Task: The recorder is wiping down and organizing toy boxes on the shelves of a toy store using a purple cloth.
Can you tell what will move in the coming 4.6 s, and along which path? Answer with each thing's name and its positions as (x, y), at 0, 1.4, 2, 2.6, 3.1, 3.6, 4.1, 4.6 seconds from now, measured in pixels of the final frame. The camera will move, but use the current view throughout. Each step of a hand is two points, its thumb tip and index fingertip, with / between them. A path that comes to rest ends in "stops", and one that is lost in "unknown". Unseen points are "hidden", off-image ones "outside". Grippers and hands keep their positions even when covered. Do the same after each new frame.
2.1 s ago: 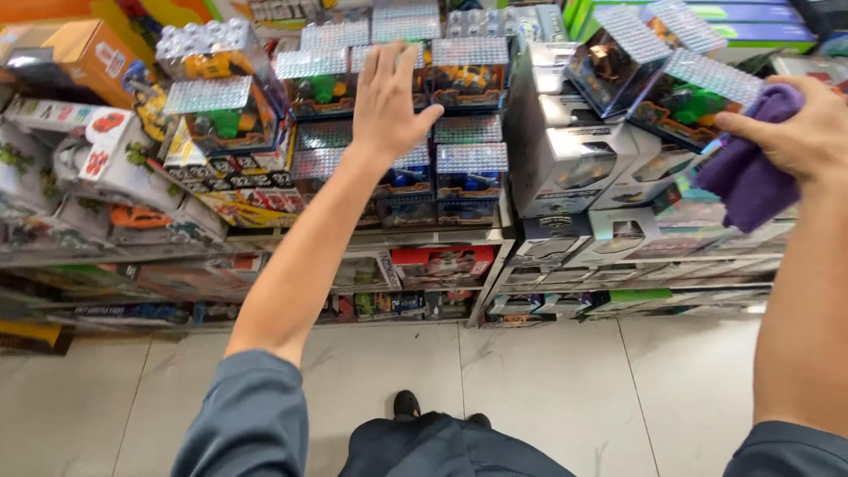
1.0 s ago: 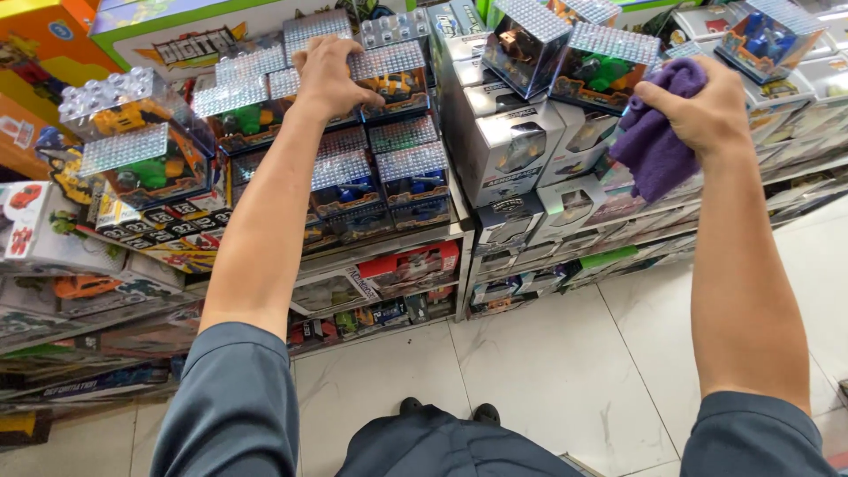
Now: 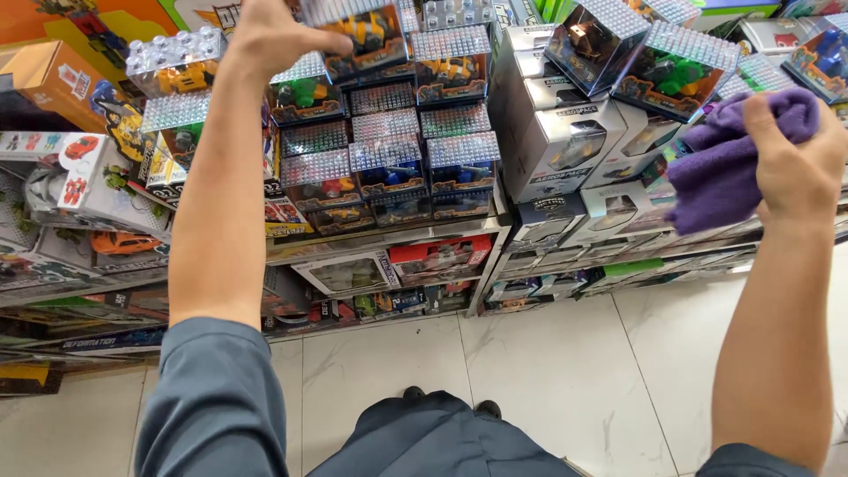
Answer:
purple cloth: (726, 166) (488, 333) (530, 328) (593, 343) (603, 149) (603, 141) (616, 151) (574, 188)
clear box with yellow toy vehicle: (358, 33) (448, 309) (463, 289) (512, 295) (589, 69) (580, 63) stops
clear box with green toy vehicle: (305, 90) (305, 90) (305, 90) (305, 90) (305, 90) (305, 83) (289, 79) (406, 163)
left hand: (350, 54)/outside (489, 348)/(451, 293) (430, 282)/(437, 249) (498, 298)/(492, 258) (374, 130)/(345, 107) (308, 106)/(292, 48) (309, 107)/(302, 46) (420, 180)/(386, 116)
right hand: (737, 108)/(755, 105) (449, 261)/(454, 269) (527, 269)/(508, 261) (550, 317)/(553, 272) (598, 81)/(631, 74) (597, 82)/(638, 62) (612, 100)/(663, 63) (656, 176)/(624, 138)

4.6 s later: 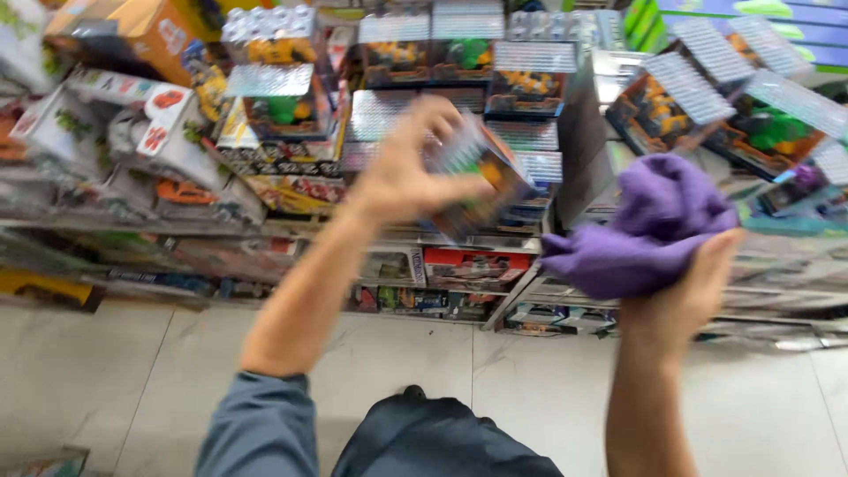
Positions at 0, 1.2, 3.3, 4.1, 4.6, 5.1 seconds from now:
purple cloth: (643, 232) (455, 319) outside (723, 289) (407, 357) (346, 351)
clear box with green toy vehicle: (474, 175) (439, 340) outside hidden hidden hidden
clear box with green toy vehicle: (278, 101) (278, 101) hidden (272, 118) (231, 131) (313, 334)
left hand: (483, 193)/(461, 124) (452, 352)/(454, 325) unknown
right hand: (739, 238)/(708, 190) (409, 319)/(408, 307) outside unknown

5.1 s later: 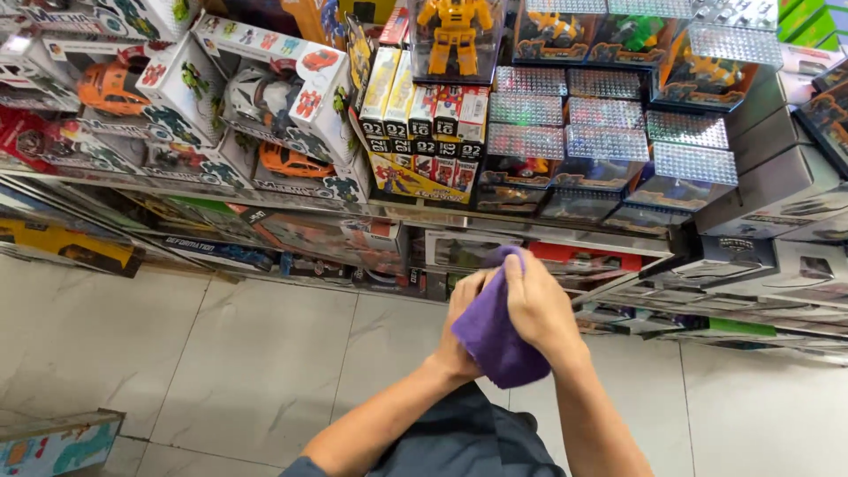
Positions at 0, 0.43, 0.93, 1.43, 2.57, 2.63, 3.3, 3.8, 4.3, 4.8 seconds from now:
purple cloth: (496, 331) (487, 324) (561, 339) (698, 379) outside outside hidden hidden hidden (391, 299)
clear box with green toy vehicle: (484, 311) (473, 291) (547, 322) (682, 364) outside outside hidden hidden hidden hidden
clear box with yellow robot: (454, 33) (454, 33) (454, 33) (454, 33) (454, 33) (454, 33) (454, 33) (424, 20) (421, 28) (376, 300)
left hand: (517, 328)/(501, 272) (471, 321)/(464, 268) (528, 343)/(527, 315) (627, 366)/(633, 320) (562, 294)/(557, 279) (537, 288)/(530, 276) (467, 122)/(423, 95) (432, 50)/outside (409, 32)/outside (372, 304)/(375, 288)
right hand: (518, 259)/(515, 248) (478, 311)/(502, 266) (588, 316)/(572, 316) (755, 373)/(734, 358) outside outside unknown

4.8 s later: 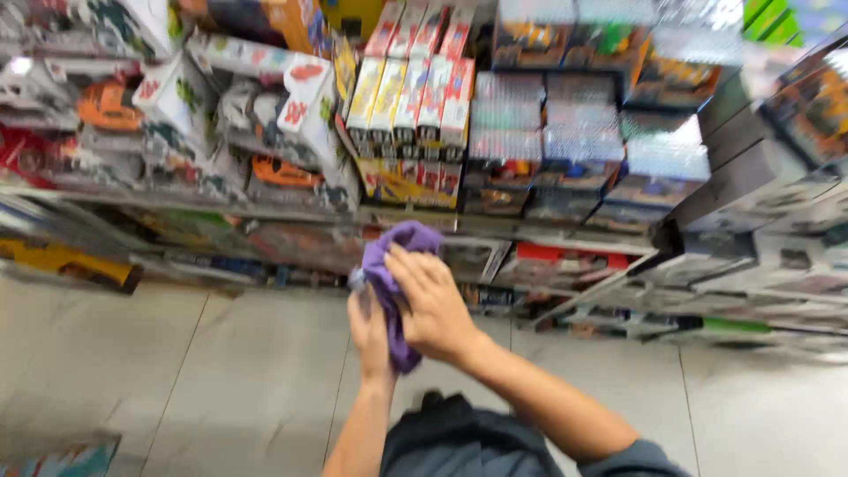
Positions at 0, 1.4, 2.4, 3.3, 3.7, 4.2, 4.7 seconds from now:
purple cloth: (394, 285) (474, 325) (497, 290) (634, 330) (629, 324) (627, 316) (623, 319)
clear box with yellow robot: (378, 291) (425, 333) (452, 309) (569, 320) stops
left hand: (375, 294)/(376, 281) (419, 334)/(407, 309) (432, 311)/(431, 275) (472, 32)/outside (455, 56)/(394, 7) (484, 74)/(437, 27) (491, 109)/(472, 84)
right hand: (400, 296)/(395, 255) (476, 294)/(465, 283) (509, 277)/(493, 260) (601, 327)/(640, 292) (598, 322)/(632, 288) (596, 318)/(626, 284) (594, 321)/(622, 284)

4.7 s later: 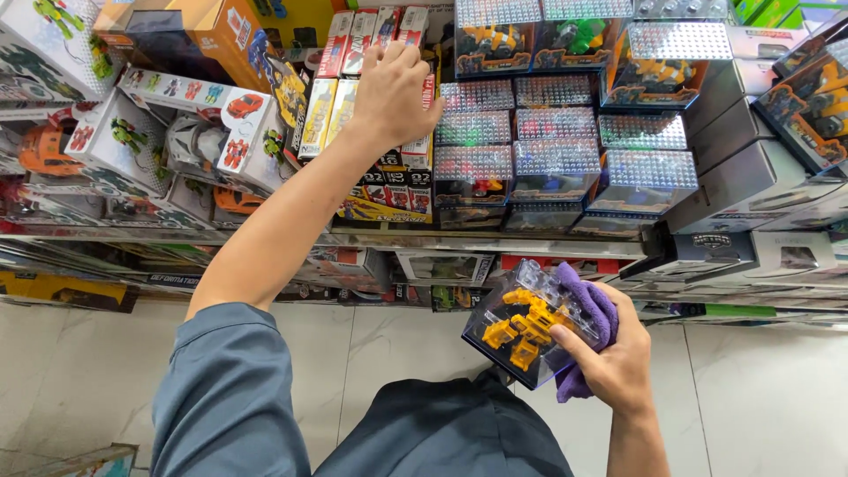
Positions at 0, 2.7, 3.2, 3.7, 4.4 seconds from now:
purple cloth: (587, 325) (445, 58) (454, 41) (644, 209) outside
clear box with yellow toy vehicle: (811, 113) (811, 113) (811, 113) (811, 113) (817, 84)
clear box with yellow robot: (527, 325) (369, 35) (372, 26) stops
left hand: (442, 104)/(420, 78) (420, 153)/(406, 114) (428, 154)/(407, 111) (579, 195)/(582, 152) (805, 148)/(759, 49)
right hand: (557, 329)/(586, 287) (378, 29)/outside outside (648, 147)/(651, 168) outside

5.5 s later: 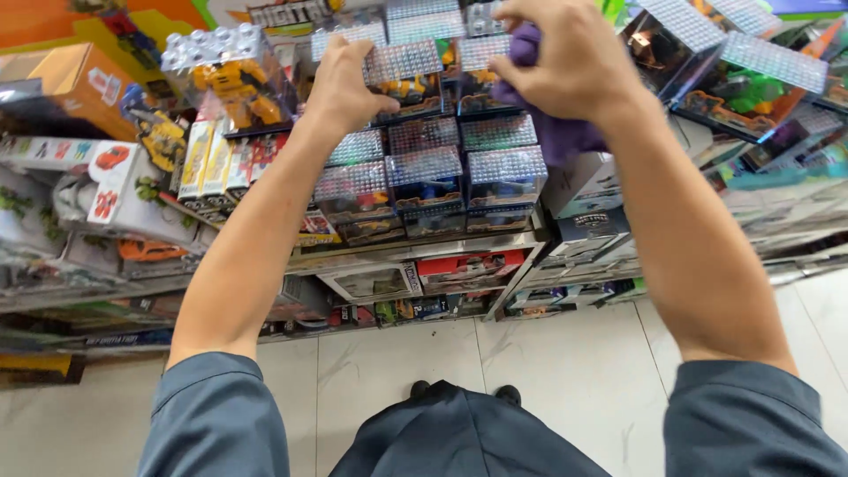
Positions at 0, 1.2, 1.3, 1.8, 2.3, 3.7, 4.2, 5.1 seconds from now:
purple cloth: (554, 106) (694, 90) (681, 86) (640, 91) (469, 118) outside outside outside
clear box with yellow toy vehicle: (403, 82) (423, 76) stops
clear box with dark bronze toy: (666, 46) (631, 66) (625, 60) (524, 54) (360, 106) (242, 112) (257, 101) hidden
clear box with green toy vehicle: (755, 87) (755, 87) (755, 87) (755, 87) (755, 87) (765, 93) (788, 78) (756, 379)
clear box with orange toy vehicle: (742, 16) (742, 16) (742, 16) (742, 16) (742, 16) (742, 16) (742, 16) (693, 27)
left hand: (395, 103)/(369, 39) (380, 106)/(341, 47) (365, 105)/(328, 49) (377, 59)/(357, 4) (352, 128)/(341, 78) (233, 144)/(214, 89) (403, 118)/(389, 68) (662, 37)/outside
right hand: (498, 63)/(512, 22) (623, 41)/(677, 14) (618, 51)/(673, 27) (546, 56)/(578, 40) (392, 91)/(389, 32) (792, 117)/(828, 65) (825, 109)/outside (782, 431)/(840, 409)

